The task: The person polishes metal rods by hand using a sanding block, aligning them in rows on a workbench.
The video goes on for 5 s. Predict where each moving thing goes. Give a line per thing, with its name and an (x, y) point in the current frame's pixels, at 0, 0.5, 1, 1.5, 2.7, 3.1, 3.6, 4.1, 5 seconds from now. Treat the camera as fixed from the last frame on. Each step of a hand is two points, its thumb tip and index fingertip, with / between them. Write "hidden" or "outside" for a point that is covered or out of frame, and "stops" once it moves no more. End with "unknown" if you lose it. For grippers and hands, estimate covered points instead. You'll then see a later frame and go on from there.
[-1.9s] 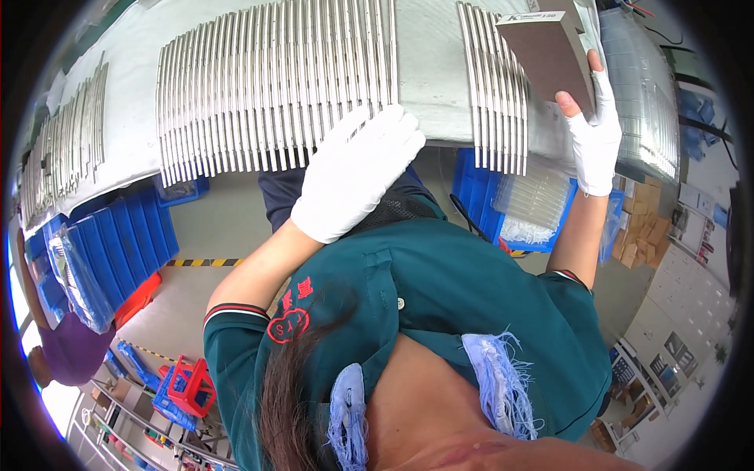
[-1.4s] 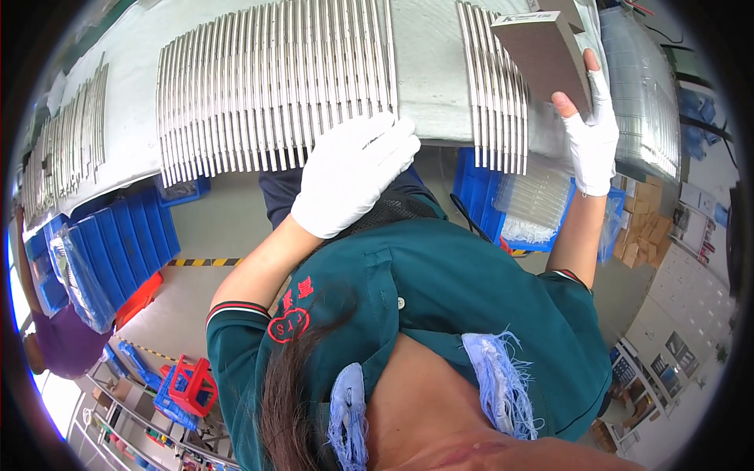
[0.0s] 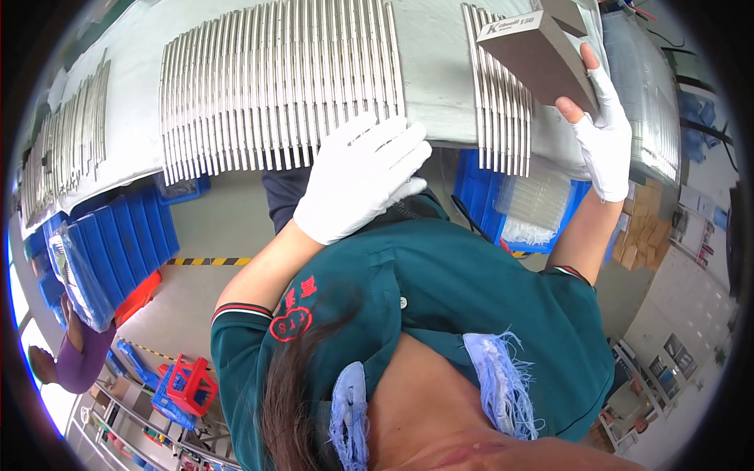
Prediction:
gray sanding block: (540, 57) (559, 67) (529, 75) (517, 104) (581, 62) hidden hidden hidden hidden
bunch of steel rods: (503, 99) (503, 99) (503, 99) (503, 99) (503, 99) (503, 99) (490, 94) (484, 93) (507, 95)
left hand: (411, 177)/(418, 154) (470, 172)/(486, 149) (465, 162)/(493, 139) (464, 169)/(495, 149) (467, 166)/(498, 146) (447, 108)/(476, 76) (476, 84)/(499, 58) (440, 85)/(461, 57) (502, 167)/(538, 96)
right hand: (560, 99)/(582, 51) (570, 104)/(596, 65) (545, 111)/(564, 66) (532, 136)/(523, 81) (591, 78)/(616, 46) unknown

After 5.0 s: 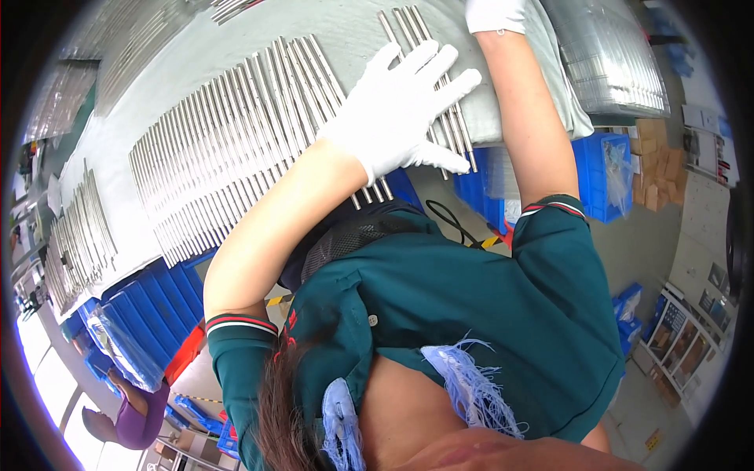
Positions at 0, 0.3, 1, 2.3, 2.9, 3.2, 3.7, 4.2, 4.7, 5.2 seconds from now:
gray sanding block: hidden hidden outside (274, 17) (295, 3) (278, 18) (266, 24) (243, 32) (327, 1) (284, 99)
bunch of steel rods: (431, 89) (397, 97) (347, 110) (334, 108) stops
left hand: (454, 165)/(468, 75) (409, 185)/(409, 89) (398, 216)/(412, 144) (379, 197)/(378, 134) (395, 200)/(393, 136) (433, 184)/(438, 125) (424, 185)/(427, 128) (412, 192)/(416, 132) (326, 192)/(328, 157) (356, 209)/(342, 169)
right hand: outside outside outside outside outside outside outside (256, 11)/outside (354, 20)/outside (332, 113)/(280, 74)

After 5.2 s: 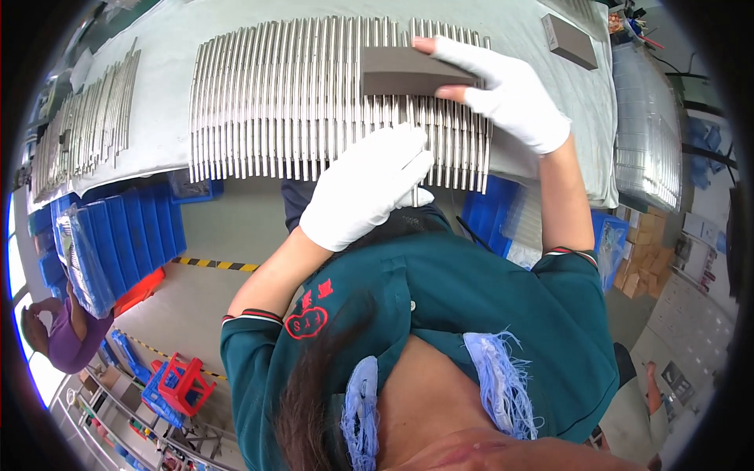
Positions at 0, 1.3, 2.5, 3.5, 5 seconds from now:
gray sanding block: (412, 71) (439, 69) (569, 31) (515, 17) (512, 25)
bunch of steel rods: (462, 113) (462, 113) (462, 113) (462, 113) (498, 109)
left hand: (418, 198)/(426, 157) (425, 197)/(432, 158) (430, 205)/(452, 135) (457, 213)/(488, 161) (483, 206)/(520, 203)
right hand: (447, 105)/(421, 48) (465, 89)/(438, 37) (575, 35)/(580, 19) (534, 5)/outside (530, 20)/(483, 18)

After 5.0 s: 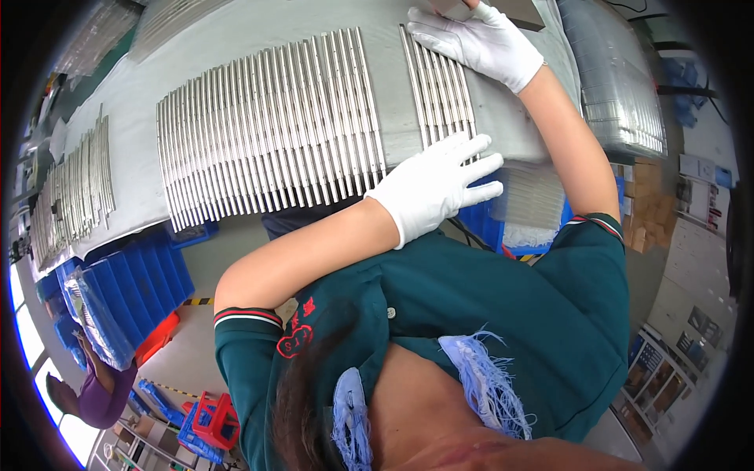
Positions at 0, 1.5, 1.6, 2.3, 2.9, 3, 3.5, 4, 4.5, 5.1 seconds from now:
gray sanding block: (448, 7) (306, 16) (313, 15) (302, 16) outside outside (251, 33) (305, 10) (275, 22) (251, 27)
bunch of steel rods: (443, 97) (457, 102) (457, 102) (457, 102) (457, 102) (457, 102) (457, 102) (457, 102) (457, 102) hidden
bunch of steel rods: (346, 112) (349, 106) (354, 105) (351, 109) (415, 98) (419, 122) stops
bunch of steel rods: (287, 124) (287, 124) (287, 124) (287, 124) (287, 124) (287, 124) (289, 119) (316, 107) (295, 119) (344, 135)
left hand: (455, 197)/(493, 186) (382, 218)/(394, 148) (386, 218)/(400, 149) (373, 230)/(394, 172) (403, 223)/(423, 167) (384, 220)/(391, 158) (345, 219)/(337, 155) (375, 224)/(388, 169) (351, 224)/(358, 173) (316, 214)/(290, 155)
right hand: outside/(418, 8) outside/(306, 10) outside/(312, 10) (332, 2)/(301, 15) outside/(388, 3) outside/(355, 1) (263, 13)/(242, 37) outside/(286, 17) (292, 1)/(266, 27) (259, 6)/(234, 39)

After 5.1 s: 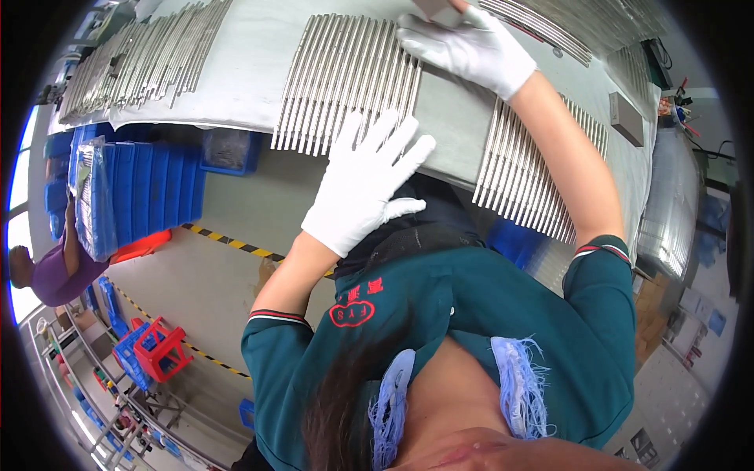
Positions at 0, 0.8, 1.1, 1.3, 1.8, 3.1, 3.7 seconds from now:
gray sanding block: (436, 9) (437, 7) (396, 6) (407, 5) (447, 13) (310, 4) (354, 0)
bunch of steel rods: (384, 94) (423, 100) (394, 91) (405, 94) (425, 101) (461, 147) (461, 147)
bunch of steel rods: (318, 82) (318, 82) (318, 82) (318, 82) (318, 82) (331, 89) (346, 82)
left hand: (417, 205)/(429, 141) (435, 223)/(463, 171) (405, 212)/(423, 152) (412, 217)/(434, 159) (436, 226)/(466, 178) (361, 174)/(346, 91) (387, 189)/(398, 118)
right hand: outside/(414, 9) (458, 1)/(419, 13) outside outside/(391, 3) (467, 3)/(427, 12) outside/(285, 12) outside/(326, 13)

